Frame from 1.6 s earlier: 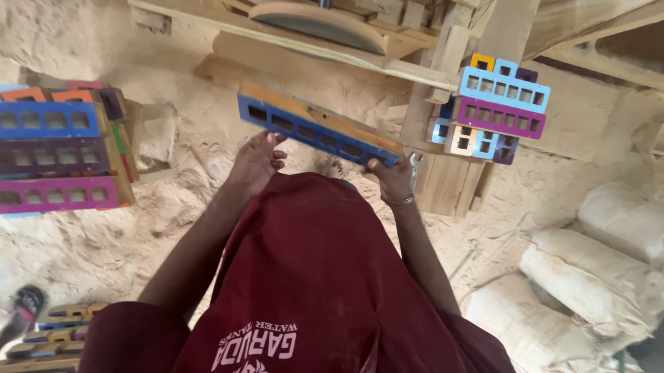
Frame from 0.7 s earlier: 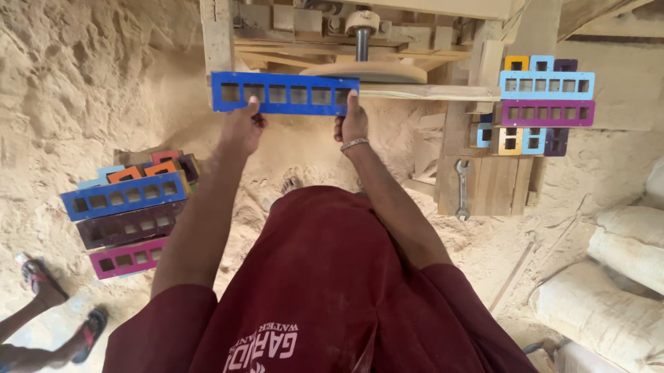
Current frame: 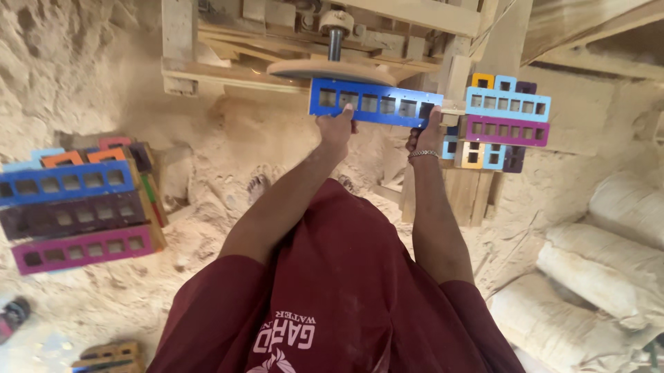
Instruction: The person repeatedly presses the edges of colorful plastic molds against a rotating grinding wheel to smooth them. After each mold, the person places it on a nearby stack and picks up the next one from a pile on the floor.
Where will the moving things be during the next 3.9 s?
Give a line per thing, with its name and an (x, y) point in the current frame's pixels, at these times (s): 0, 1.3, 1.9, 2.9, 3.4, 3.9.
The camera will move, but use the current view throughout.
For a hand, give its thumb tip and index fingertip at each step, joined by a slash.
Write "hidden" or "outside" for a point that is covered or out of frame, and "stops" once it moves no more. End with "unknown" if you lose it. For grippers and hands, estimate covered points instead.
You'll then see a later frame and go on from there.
blue six-hole mold: (376, 105) (311, 158) (303, 138) (304, 155) (273, 92) (319, 102)
left hand: (350, 107)/(351, 114) (303, 131)/(312, 127) (296, 107)/(306, 113) (274, 150)/(273, 139) (239, 98)/(242, 94) (290, 108)/(291, 103)
right hand: (442, 107)/(423, 127) (325, 131)/(311, 128) (316, 107)/(306, 118) (337, 142)/(357, 118) (345, 96)/(329, 115) (390, 106)/(373, 126)

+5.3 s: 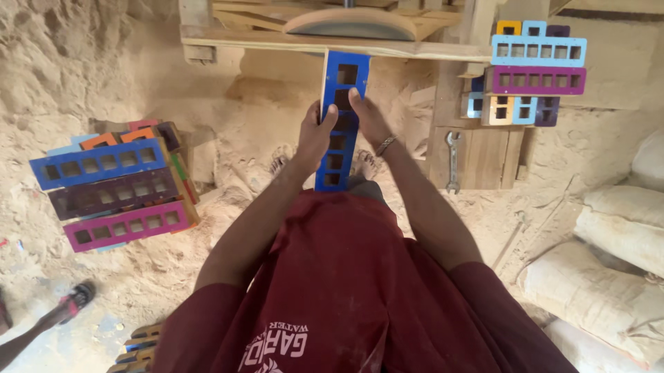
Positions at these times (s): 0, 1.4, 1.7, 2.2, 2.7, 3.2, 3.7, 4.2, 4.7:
blue six-hole mold: (339, 121) (406, 134) (365, 128) (378, 76) (350, 113) (340, 126) (316, 117) (298, 105) (315, 135)
left hand: (334, 107)/(335, 100) (395, 114)/(389, 108) (335, 121)/(333, 113) (335, 69)/(351, 73) (332, 70)/(342, 81) (343, 109)/(342, 82) (275, 157)/(286, 156) (247, 126)/(261, 134) (261, 134)/(254, 119)
right hand: (351, 88)/(336, 98) (411, 97)/(407, 104) (409, 117)/(427, 93) (445, 74)/(426, 90) (389, 161)/(357, 172) (365, 110)/(364, 89) (350, 61)/(338, 77) (344, 60)/(344, 76) (373, 139)/(370, 130)

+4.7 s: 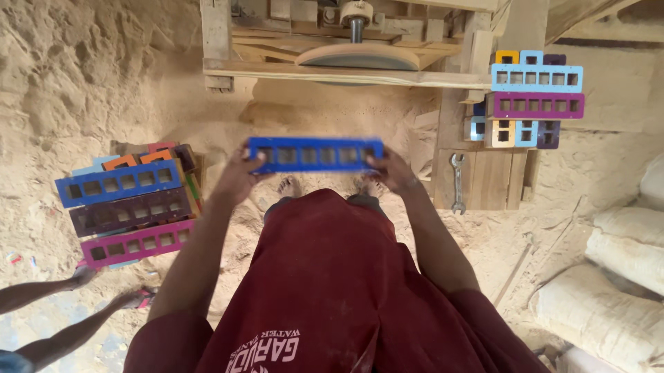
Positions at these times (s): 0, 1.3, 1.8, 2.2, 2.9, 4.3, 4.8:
blue six-hole mold: (314, 155) (360, 134) (331, 144) (321, 132) (301, 102) (324, 72) (364, 75)
left hand: (263, 155)/(257, 140) (342, 101)/(345, 105) (309, 147)/(293, 132) (297, 177)/(306, 182) (252, 104)/(253, 111) (275, 69)/(280, 73) (319, 76)/(320, 81)
right hand: (371, 160)/(368, 151) (385, 173)/(368, 176) (363, 106)/(352, 107) (347, 81)/(340, 98) (360, 84)/(343, 94) (386, 73)/(373, 78) (422, 83)/(412, 81)

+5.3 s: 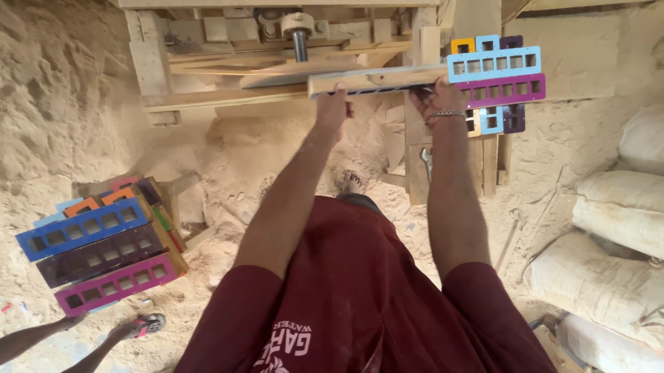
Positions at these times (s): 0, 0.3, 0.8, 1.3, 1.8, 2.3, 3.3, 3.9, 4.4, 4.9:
blue six-hole mold: (378, 81) (422, 80) (461, 164) (476, 103) (463, 126) (479, 126) stops
magenta six-hole mold: (116, 286) (116, 286) (116, 286) (116, 286) (116, 286) (65, 319) (141, 208) (214, 151) (221, 133) (335, 110)
left hand: (342, 85)/(344, 94) (397, 79)/(400, 88) (419, 161)/(418, 163) (274, 190)/(267, 189) (216, 254)/(204, 259) (146, 296)/(125, 291) (238, 239)/(198, 221) (195, 161)/(196, 164) (200, 140)/(197, 138) (313, 121)/(316, 126)
right hand: (442, 78)/(430, 78) (504, 73)/(481, 74) (551, 166)/(529, 157) (437, 111)/(446, 103) (391, 155)/(412, 144) (326, 214)/(343, 207) (233, 213)/(225, 202) (292, 139)/(280, 147) (292, 120)/(282, 146) (399, 98)/(386, 121)

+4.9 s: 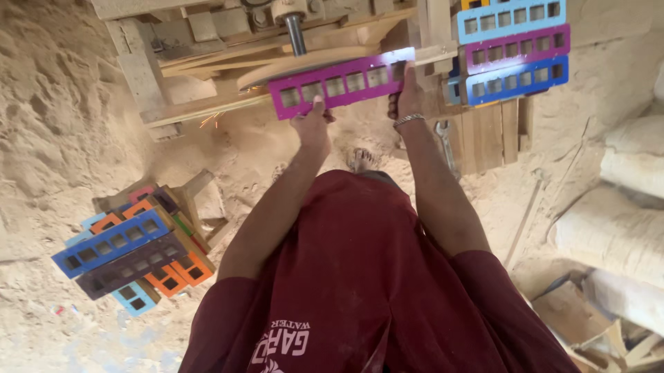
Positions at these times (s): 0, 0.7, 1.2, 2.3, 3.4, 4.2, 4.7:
magenta six-hole mold: (342, 83) (362, 121) (318, 150) (336, 137) (254, 110) (306, 101) (369, 86)
left hand: (320, 97)/(323, 102) (335, 151)/(334, 141) (297, 164)/(291, 141) (310, 118)/(316, 125) (207, 136)/(203, 131) (271, 121)/(267, 120) (341, 100)/(332, 103)
right hand: (413, 65)/(399, 93) (421, 129)/(423, 109) (317, 156)/(328, 129) (334, 111)/(326, 124) (310, 107)/(306, 127) (366, 90)/(361, 113) (437, 73)/(424, 97)

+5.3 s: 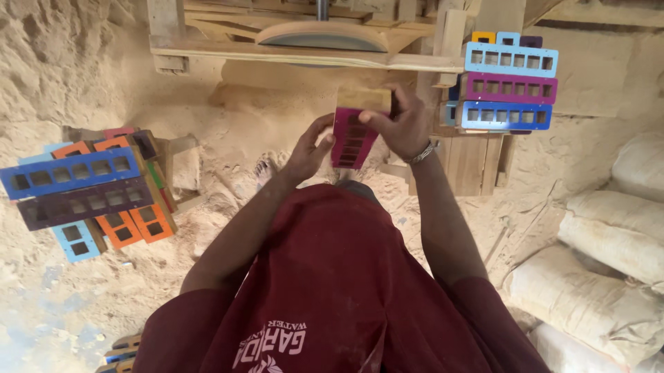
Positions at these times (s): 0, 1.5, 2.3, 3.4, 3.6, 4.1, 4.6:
magenta six-hole mold: (357, 130) (359, 119) (357, 103) (337, 143) (338, 143) (327, 132) (296, 129)
left hand: (335, 140)/(333, 115) (351, 99)/(350, 114) (318, 98)/(322, 96) (329, 129)/(325, 121) (329, 143)/(332, 117) (310, 141)/(301, 112) (257, 169)/(263, 171)
right hand: (361, 119)/(375, 92) (377, 86)/(360, 101) (421, 112)/(405, 114) (382, 175)/(382, 169) (353, 161)/(373, 129) (352, 113)/(364, 91) (331, 81)/(321, 90)

